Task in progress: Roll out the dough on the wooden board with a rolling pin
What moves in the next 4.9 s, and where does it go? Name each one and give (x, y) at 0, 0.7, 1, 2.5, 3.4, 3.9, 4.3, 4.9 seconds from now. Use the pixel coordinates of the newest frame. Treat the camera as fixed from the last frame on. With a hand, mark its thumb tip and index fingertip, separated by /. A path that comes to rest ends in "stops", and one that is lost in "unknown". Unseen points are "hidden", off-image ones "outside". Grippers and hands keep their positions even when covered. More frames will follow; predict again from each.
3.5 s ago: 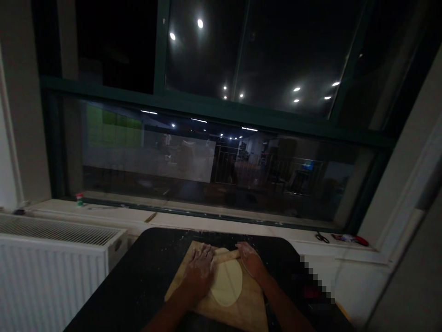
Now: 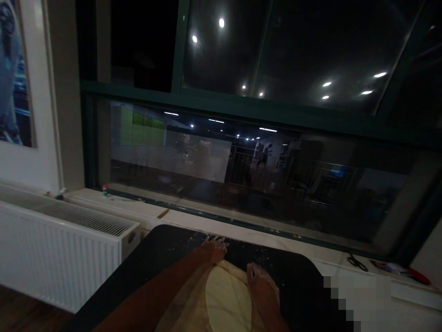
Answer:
wooden rolling pin: (232, 285) (231, 290) (236, 275) (234, 274) (234, 283) (236, 276) (231, 284) (235, 305)

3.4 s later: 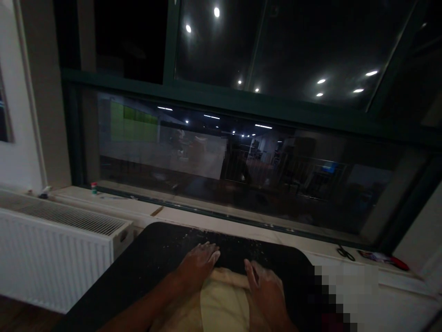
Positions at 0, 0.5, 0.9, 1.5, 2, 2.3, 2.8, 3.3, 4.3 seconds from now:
wooden rolling pin: (229, 278) (230, 271) (226, 279) (230, 299) (232, 276) (230, 284) (227, 291) (232, 278) (227, 296)
left hand: (211, 263)/(219, 255) (214, 248)/(217, 244) (213, 253)/(215, 251) (212, 301)/(218, 276) (222, 251)/(224, 250) (215, 263)/(222, 255) (211, 281)/(219, 265) (219, 254)/(226, 248) (214, 273)/(221, 263)
right hand: (247, 267)/(246, 271) (247, 257)/(246, 264) (248, 270)/(245, 264) (249, 309)/(247, 290) (253, 284)/(247, 271) (246, 293)/(243, 282) (246, 299)/(241, 284) (256, 287)/(247, 271) (244, 296)/(241, 285)

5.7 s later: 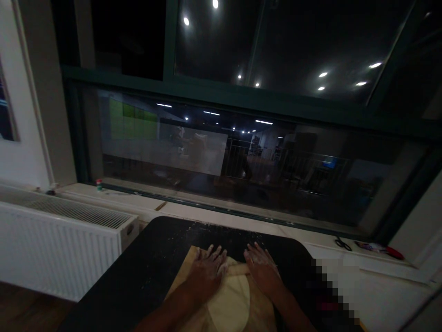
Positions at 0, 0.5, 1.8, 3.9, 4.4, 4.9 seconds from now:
wooden rolling pin: (235, 270) (236, 271) (239, 278) (242, 291) (239, 292) (237, 316)
left hand: (224, 266)/(228, 254) (222, 264)/(223, 252) (225, 275)/(230, 260) (227, 279)/(237, 267) (223, 292)/(233, 271) (215, 330)/(229, 300)
right hand: (248, 258)/(242, 252) (251, 265)/(245, 256) (256, 275)/(251, 264) (263, 283)/(257, 272) (261, 297)/(255, 282) (257, 320)/(249, 300)

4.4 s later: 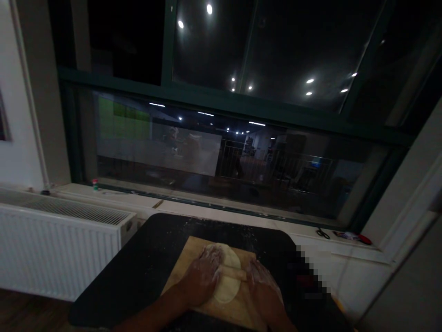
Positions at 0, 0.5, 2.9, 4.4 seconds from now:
wooden rolling pin: (232, 273) (230, 291) (227, 280) (220, 260)
left hand: (218, 273)/(226, 256) (211, 302)/(223, 277) (206, 279)/(214, 266) (209, 242)/(214, 235)
right hand: (251, 276)/(246, 266) (247, 295)/(241, 281) (250, 289)/(247, 278) (233, 267)/(229, 255)

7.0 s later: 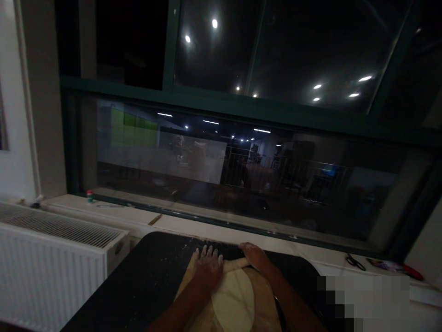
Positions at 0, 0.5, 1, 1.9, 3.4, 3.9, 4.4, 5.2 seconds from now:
wooden rolling pin: (235, 265) (245, 296) (241, 268) (244, 297) (247, 279) (247, 305) (238, 265) (250, 291)
left hand: (219, 261)/(220, 255) (227, 329)/(237, 299) (228, 255)/(229, 241) (228, 276)/(232, 262) (231, 261)/(233, 250) (226, 316)/(234, 288) (223, 254)/(225, 250) (234, 304)/(242, 282)
right hand: (240, 244)/(239, 248) (275, 322)/(266, 299) unknown

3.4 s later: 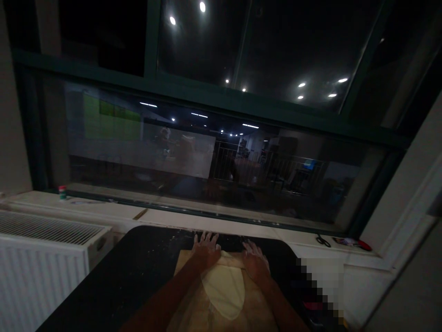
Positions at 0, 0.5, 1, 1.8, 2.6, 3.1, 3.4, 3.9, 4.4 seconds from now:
wooden rolling pin: (231, 262) (230, 283) (224, 251) (234, 272) (233, 278) (234, 282) (233, 261) (233, 288) (228, 315)
left hand: (217, 248)/(220, 237) (211, 294)/(219, 270) (209, 242)/(212, 238) (219, 284)/(226, 265) (215, 278)/(223, 265) (220, 277)/(225, 261) (223, 248)/(225, 240) (217, 288)/(225, 270) (212, 319)/(223, 293)

